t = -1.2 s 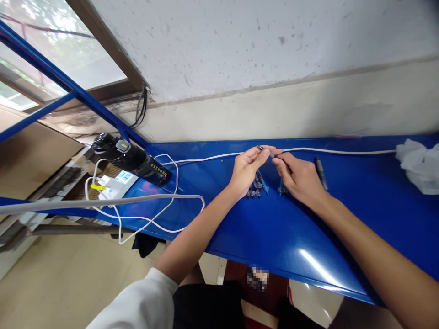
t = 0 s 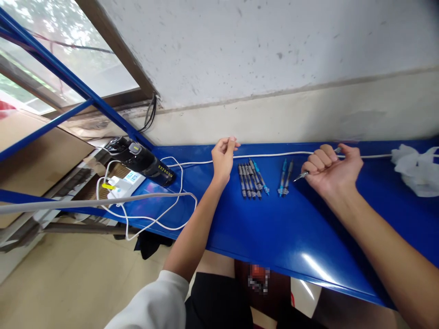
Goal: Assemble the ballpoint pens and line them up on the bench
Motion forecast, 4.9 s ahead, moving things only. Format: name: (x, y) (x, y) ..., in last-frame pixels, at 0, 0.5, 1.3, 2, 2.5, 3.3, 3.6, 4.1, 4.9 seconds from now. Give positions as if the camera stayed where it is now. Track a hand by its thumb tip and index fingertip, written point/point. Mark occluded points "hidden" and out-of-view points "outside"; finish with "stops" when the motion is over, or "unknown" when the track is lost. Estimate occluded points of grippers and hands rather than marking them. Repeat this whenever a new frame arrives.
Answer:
gray ballpoint pen: (317, 164) (329, 157) (322, 178) (326, 182) (325, 184) (334, 179) (340, 174) (295, 177) hidden
gray ballpoint pen: (242, 181) (242, 181) (226, 190) (227, 193) (220, 189) (241, 170) (242, 170) (235, 168) (262, 173)
left hand: (235, 137)/(237, 141) (257, 163)/(247, 159) (250, 163)/(244, 161) (244, 170)/(243, 164) (239, 175)/(239, 168) (254, 151)/(257, 144) (256, 152)/(259, 146) (253, 150)/(257, 144) (265, 154)/(275, 148)
right hand: (344, 136)/(339, 160) (362, 128)/(353, 154) (311, 195)/(316, 181) (316, 196)/(319, 182) (319, 195)/(321, 182) (336, 189)/(342, 190) (338, 190)/(347, 192) (290, 174)/(297, 178) (280, 173)/(273, 178)

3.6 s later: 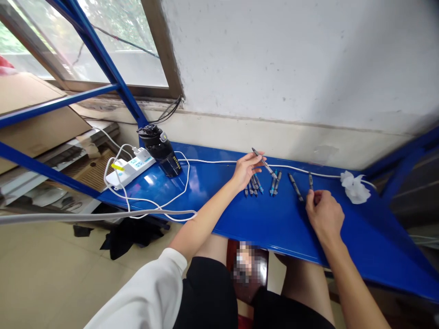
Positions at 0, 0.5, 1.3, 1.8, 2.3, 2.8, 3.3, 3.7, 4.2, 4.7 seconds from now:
gray ballpoint pen: (311, 184) (282, 182) hidden hidden hidden hidden hidden hidden hidden hidden
gray ballpoint pen: (264, 164) (260, 161) (275, 167) (277, 168) (278, 168) (277, 168) (279, 166) (277, 167) (275, 164) (275, 160)
left hand: (262, 158)/(264, 154) (261, 156)/(262, 153) (270, 160)/(275, 158) (268, 160)/(268, 163) (269, 161)/(267, 162) (273, 163)/(266, 168) (272, 165)/(271, 163) (273, 165)/(267, 167) (269, 160)/(264, 162) (260, 151)/(256, 156)
right hand: (309, 194)/(314, 197) (280, 179)/(283, 184) (276, 175)/(268, 180) (272, 176)/(268, 179) (272, 177)/(268, 171) (272, 176)/(271, 176) (276, 174)/(271, 174) (273, 176)/(268, 174) (275, 174)/(271, 174) (277, 173)/(273, 172)

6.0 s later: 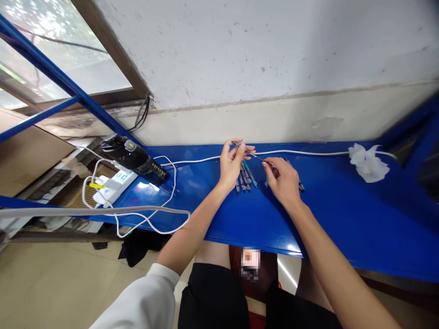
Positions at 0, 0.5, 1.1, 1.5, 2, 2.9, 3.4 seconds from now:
gray ballpoint pen: (247, 150) (248, 151) (250, 153) (253, 156) (257, 159) (263, 159) (269, 161)
left hand: (247, 143)/(243, 142) (255, 150)/(248, 142) (259, 154)/(254, 152) (263, 158)/(257, 154) (269, 164)/(266, 162) (273, 169)/(274, 162) (279, 171)/(275, 164)
right hand: (265, 164)/(262, 162) (266, 164)/(263, 162) (265, 165)/(263, 163) (262, 166)/(265, 164) (262, 168)/(272, 164) (263, 178)/(277, 158) (248, 276)/(244, 270)

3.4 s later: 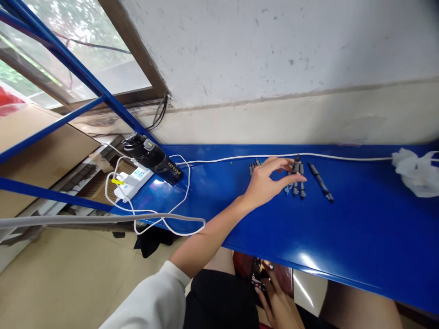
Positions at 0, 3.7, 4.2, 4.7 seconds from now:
gray ballpoint pen: (295, 167) (291, 166) (288, 166) (273, 154)
left hand: (307, 179)/(301, 171) (300, 172)/(292, 168) (296, 170)/(290, 169) (270, 150)/(279, 160)

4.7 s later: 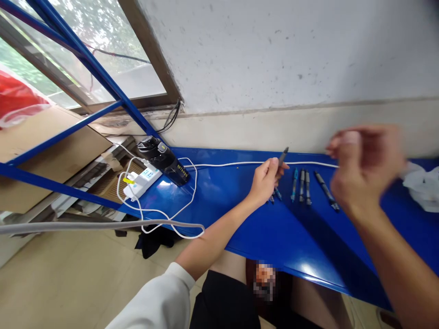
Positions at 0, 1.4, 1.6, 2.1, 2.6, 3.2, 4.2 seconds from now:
gray ballpoint pen: (281, 162) (272, 159) (273, 157) (287, 159) (323, 169) (327, 171) (329, 150)
clear-barreled ballpoint pen: hidden (261, 196) (261, 196) (261, 196) (261, 196) (261, 196) (260, 186)
left hand: (279, 158)/(286, 168) (274, 156)/(276, 154) (276, 156)/(278, 156) (280, 159)/(281, 156) (264, 150)/(268, 155) (269, 167)/(265, 165) (258, 178)/(265, 171)

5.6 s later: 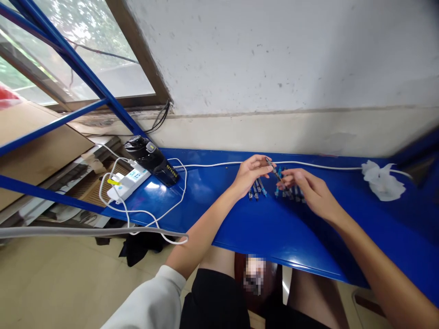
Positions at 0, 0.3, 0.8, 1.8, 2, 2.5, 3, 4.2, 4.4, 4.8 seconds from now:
clear-barreled ballpoint pen: (276, 171) (270, 152) (279, 154) (274, 160) (275, 160) (263, 159) (260, 162) (268, 163) (266, 161) (262, 158)
left hand: (274, 169)/(270, 162) (259, 156)/(256, 155) (267, 160)/(270, 156) (270, 161)/(270, 160) (269, 161)/(268, 162) (271, 161)/(270, 158) (270, 160)/(263, 162) (273, 166)/(272, 162) (271, 163)/(267, 164) (261, 153)/(257, 159)
right hand: (293, 177)/(283, 178) (275, 162)/(272, 164) (278, 169)/(276, 169) (272, 172)/(271, 177) (271, 172)/(273, 176) (274, 172)/(273, 174) (270, 175)/(271, 178) (272, 173)/(272, 166) (274, 172)/(270, 168) (275, 171)/(272, 168)

